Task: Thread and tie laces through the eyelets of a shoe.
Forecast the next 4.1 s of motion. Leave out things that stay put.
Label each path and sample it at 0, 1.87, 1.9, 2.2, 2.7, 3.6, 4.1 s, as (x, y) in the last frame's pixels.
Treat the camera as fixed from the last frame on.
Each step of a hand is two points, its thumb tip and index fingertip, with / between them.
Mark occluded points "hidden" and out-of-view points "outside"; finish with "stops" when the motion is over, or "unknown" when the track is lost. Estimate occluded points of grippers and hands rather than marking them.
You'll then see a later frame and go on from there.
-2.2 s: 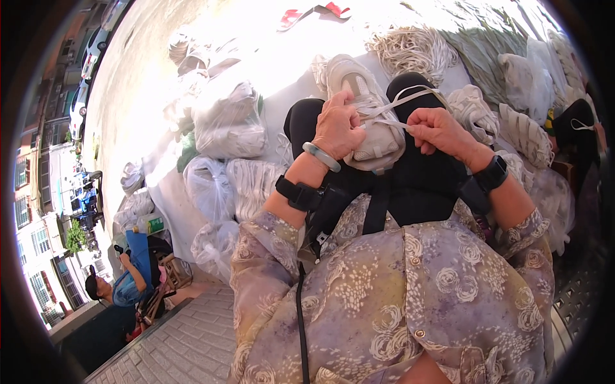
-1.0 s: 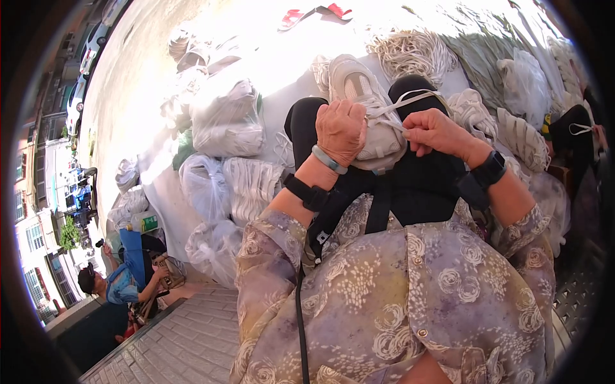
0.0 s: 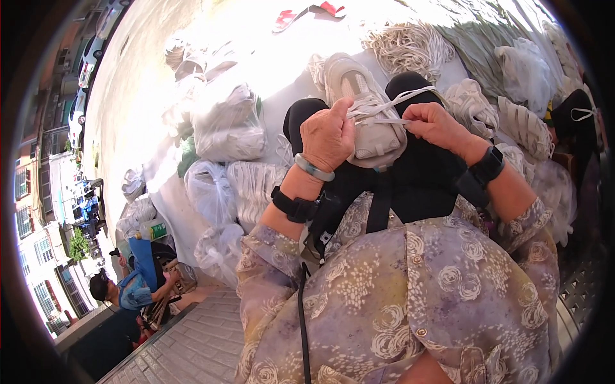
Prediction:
beige sneaker upper: (366, 109) (360, 94) (362, 94) (360, 89) (368, 107) stops
flat white shoelace: (371, 111) (385, 108) (386, 107) (384, 107) (377, 110) (369, 113) (369, 113)
left hand: (346, 121)/(350, 103) (376, 117)/(374, 112) (377, 116)/(374, 111) (381, 117)/(377, 114) (365, 135)/(364, 128) (344, 133)/(337, 127) (313, 162)/(306, 167)
right hand: (410, 123)/(407, 128) (388, 129)/(393, 110) (389, 127)/(395, 110) (393, 120)/(395, 117) (399, 125)/(391, 108) (394, 100)/(394, 100) (394, 113)/(388, 108)

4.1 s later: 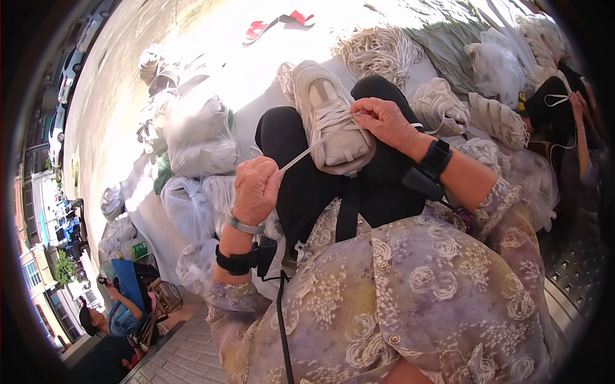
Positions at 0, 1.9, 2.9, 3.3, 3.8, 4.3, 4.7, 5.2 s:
left hand: (280, 172)/(274, 177) (328, 143)/(325, 140) (332, 140)/(329, 131) stops

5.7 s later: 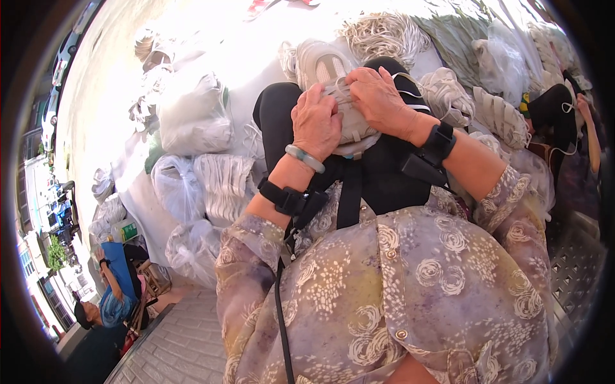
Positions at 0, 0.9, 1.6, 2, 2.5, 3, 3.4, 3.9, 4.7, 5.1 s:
flat white shoelace: (338, 91) (336, 93) (338, 92) (338, 92) (341, 93) (341, 95) (344, 95) (351, 97) (350, 94) (344, 99)
left hand: (337, 114)/(333, 109) (337, 117)/(332, 111) (339, 118)/(334, 108) (339, 116)/(335, 107) (337, 112)/(333, 107) (338, 114)/(338, 106) (338, 111)/(336, 105) (322, 115)/(321, 110) (315, 119)/(316, 108) (253, 141)/(252, 133)
right hand: (356, 102)/(353, 97) (356, 103)/(353, 98) (356, 106)/(354, 103) (352, 106)/(350, 102) (364, 121)/(371, 115) (361, 122)/(365, 113) (364, 123)/(370, 115) (401, 50)/(403, 47) (392, 40)/(386, 45) (371, 82)/(363, 74)

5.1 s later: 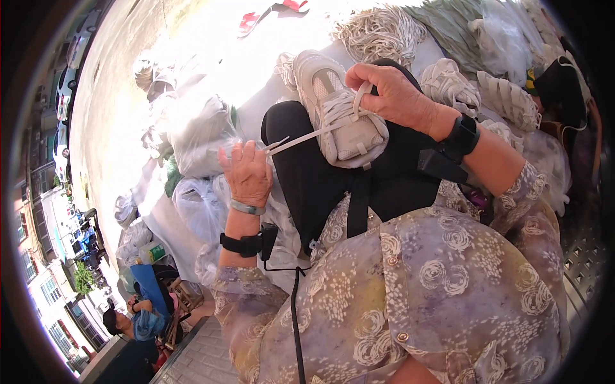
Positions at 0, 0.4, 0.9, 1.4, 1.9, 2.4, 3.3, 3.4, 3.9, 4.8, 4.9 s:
left hand: (263, 162)/(261, 155) (208, 211)/(206, 212) (184, 211)/(191, 206) (199, 214)/(204, 214) (184, 219)/(192, 226) (306, 156)/(314, 165) (302, 145)/(304, 141) (303, 146)/(304, 142) (309, 135)/(310, 134) (322, 124)/(315, 128) (324, 130)/(312, 131)
right hand: (365, 91)/(356, 84) (387, 119)/(381, 106) (437, 88)/(431, 83) (488, 63)/(482, 56) unknown

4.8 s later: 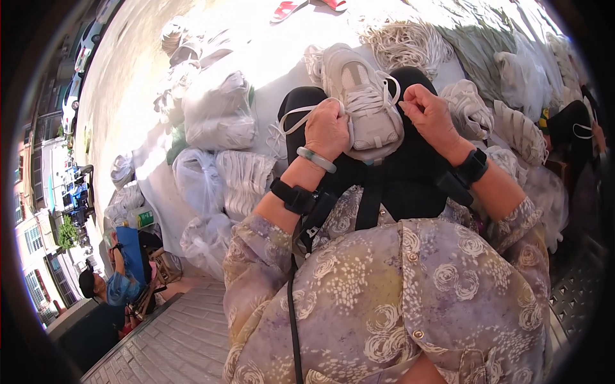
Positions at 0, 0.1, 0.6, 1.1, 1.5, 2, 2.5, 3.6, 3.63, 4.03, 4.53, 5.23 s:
beige sneaker upper: (363, 102) (364, 101) (357, 90) (356, 91) (357, 99) (361, 100) (363, 99) (356, 85) (357, 85) (359, 82) (364, 103) (363, 103)
flat white shoelace: (365, 101) (366, 101) (353, 100) (352, 101) (361, 105) (368, 106) (368, 105) (381, 99) (381, 100) (383, 105) (364, 110) (366, 108)
left hand: (344, 114)/(336, 117) (345, 120)/(333, 120) (358, 137)/(346, 117) (347, 129)/(346, 115) (344, 130)/(346, 116) (340, 130)/(336, 117) (331, 110)/(336, 112) (378, 117)/(377, 111) (378, 116)/(377, 110) (378, 111)/(375, 108) (260, 169)/(259, 167) (331, 140)/(327, 132)
right hand: (402, 105)/(408, 103) (401, 103)/(404, 102) (361, 125)/(361, 124) (357, 124)/(359, 120) (388, 130)/(393, 132) (474, 143)/(477, 138) (409, 124)/(407, 112) (388, 125)/(391, 112) (388, 124)/(391, 113) (391, 114)/(389, 112) (396, 123)/(387, 105) (393, 129)/(398, 105)

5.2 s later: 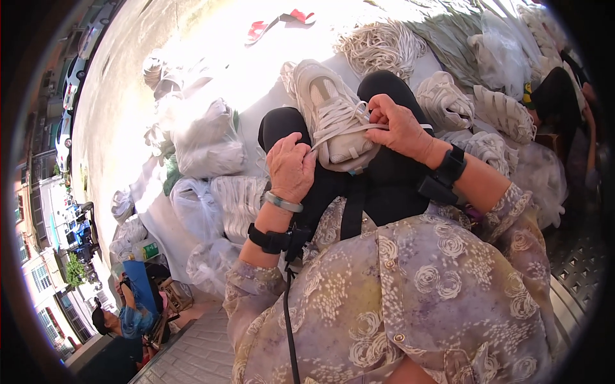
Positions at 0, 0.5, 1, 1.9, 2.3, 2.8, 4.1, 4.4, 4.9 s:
left hand: (312, 156)/(306, 149) (300, 169)/(297, 170) (267, 180)/(266, 182) (315, 156)/(318, 159) (307, 149)/(310, 157) (310, 147)/(312, 151) (320, 133)/(323, 141) (323, 134)/(324, 141) (341, 153)/(323, 134)
right hand: (369, 135)/(370, 111) (370, 133)/(372, 108) (428, 112)/(423, 106) (378, 125)/(381, 136) (379, 112)/(371, 111) (371, 115)/(370, 113) (369, 128)/(382, 121) (371, 126)/(384, 122) (373, 115)/(382, 119)

